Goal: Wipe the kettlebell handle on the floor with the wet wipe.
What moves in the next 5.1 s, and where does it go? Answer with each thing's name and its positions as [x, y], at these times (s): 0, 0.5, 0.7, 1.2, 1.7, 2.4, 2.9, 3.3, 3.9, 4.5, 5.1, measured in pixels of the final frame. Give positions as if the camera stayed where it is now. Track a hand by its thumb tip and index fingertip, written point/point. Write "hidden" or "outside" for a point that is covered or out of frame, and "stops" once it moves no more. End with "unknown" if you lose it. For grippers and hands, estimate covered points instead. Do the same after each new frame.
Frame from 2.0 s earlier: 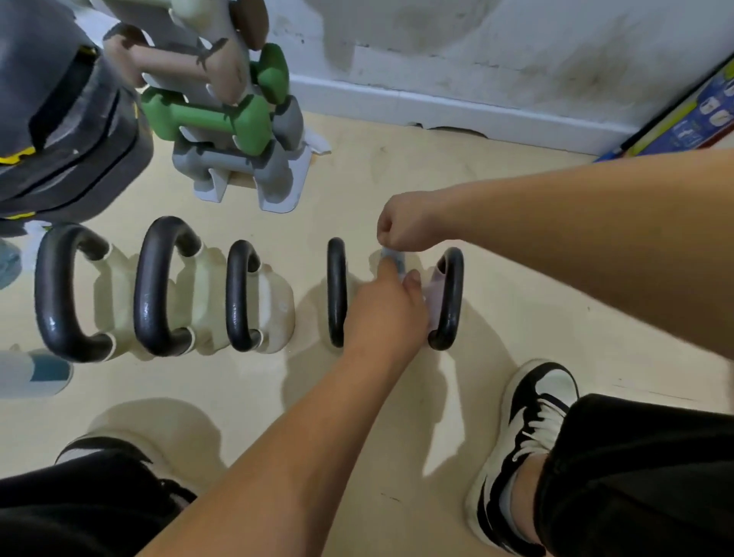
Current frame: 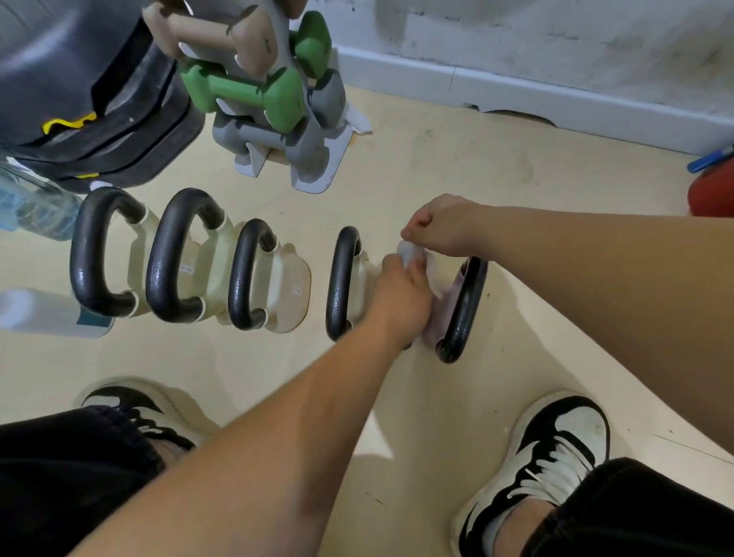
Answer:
white wet wipe: [411, 254] [410, 252] [411, 268] [416, 279] [417, 284] [408, 287] [402, 290] [408, 283] [416, 275] [405, 309] [431, 332]
left hand: [416, 257]/[412, 273] [411, 265]/[408, 268] [410, 291]/[400, 282] [405, 283]/[412, 280] [429, 294]/[397, 258] [423, 269]/[421, 260] [405, 353]/[399, 340] [428, 277]/[443, 246] [413, 276]/[407, 258] [418, 315]/[409, 295] [451, 364]/[441, 318]
right hand: [404, 229]/[408, 241] [406, 227]/[415, 245] [406, 230]/[408, 242] [401, 234]/[411, 248] [403, 232]/[414, 247] [416, 202]/[426, 221] [417, 212]/[434, 249] [417, 208]/[432, 245] [403, 234]/[421, 256] [409, 229]/[428, 252] [474, 238]/[470, 259]

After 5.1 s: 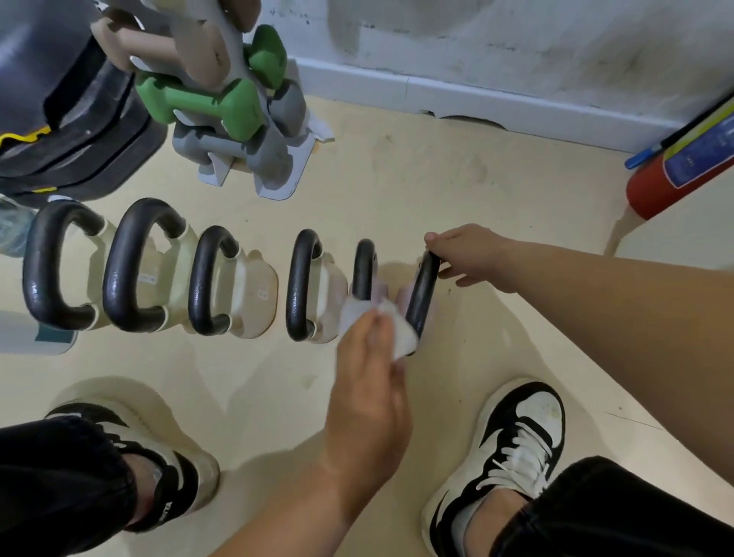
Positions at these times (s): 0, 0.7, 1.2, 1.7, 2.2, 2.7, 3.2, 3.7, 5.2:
white wet wipe: [384, 325] [432, 252] [432, 250] [418, 322] [450, 282] [425, 312] [431, 306] [448, 244] hidden
left hand: [404, 353]/[393, 311] [432, 288]/[434, 240] [432, 279]/[436, 231] [416, 357]/[437, 301] [431, 250]/[425, 248] [426, 328]/[403, 284] [427, 327]/[421, 292] [451, 253]/[432, 184] [389, 369]/[409, 357]
right hand: [426, 235]/[426, 256] [439, 221]/[433, 246] [439, 214]/[432, 245] [432, 237]/[431, 256] [438, 223]/[432, 254] [425, 241]/[425, 261] [439, 231]/[450, 280] [419, 195]/[396, 232] [402, 285]/[415, 293]

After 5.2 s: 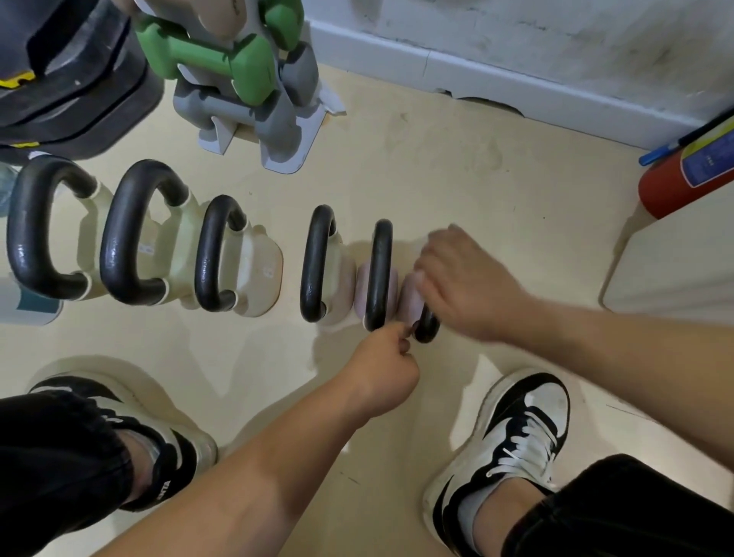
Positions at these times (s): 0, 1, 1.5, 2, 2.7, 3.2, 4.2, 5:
white wet wipe: hidden hidden [443, 275] [450, 249] [417, 291] [431, 241] [423, 250] [416, 317]
left hand: [404, 355]/[424, 345] [406, 357]/[426, 349] [399, 374]/[415, 370] [364, 357]/[380, 351] [367, 378]/[381, 363] [381, 368]/[391, 357] [396, 374]/[410, 355] [373, 382]/[390, 373]
right hand: [422, 270]/[431, 279] [443, 233]/[434, 246] [433, 290]/[441, 270] [412, 278]/[440, 253] [400, 354]/[409, 310] [440, 242]/[435, 238] [434, 255]/[434, 250] [433, 365]/[407, 314]

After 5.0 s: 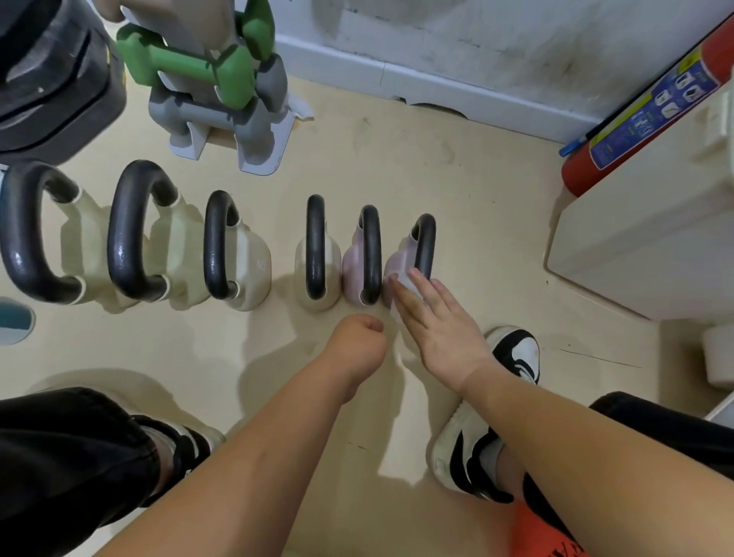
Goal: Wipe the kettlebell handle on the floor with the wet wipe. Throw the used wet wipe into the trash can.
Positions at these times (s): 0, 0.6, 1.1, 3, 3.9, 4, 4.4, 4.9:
white wet wipe: [407, 285] [419, 251] [344, 239] [318, 315] outside outside hidden hidden
left hand: [377, 345]/[391, 334] [383, 344]/[392, 328] [322, 331]/[333, 322] [291, 272]/[309, 267] outside outside outside outside
right hand: [427, 324]/[399, 284] [424, 250]/[415, 256] [361, 289]/[353, 246] [324, 275]/[304, 255] outside outside outside outside

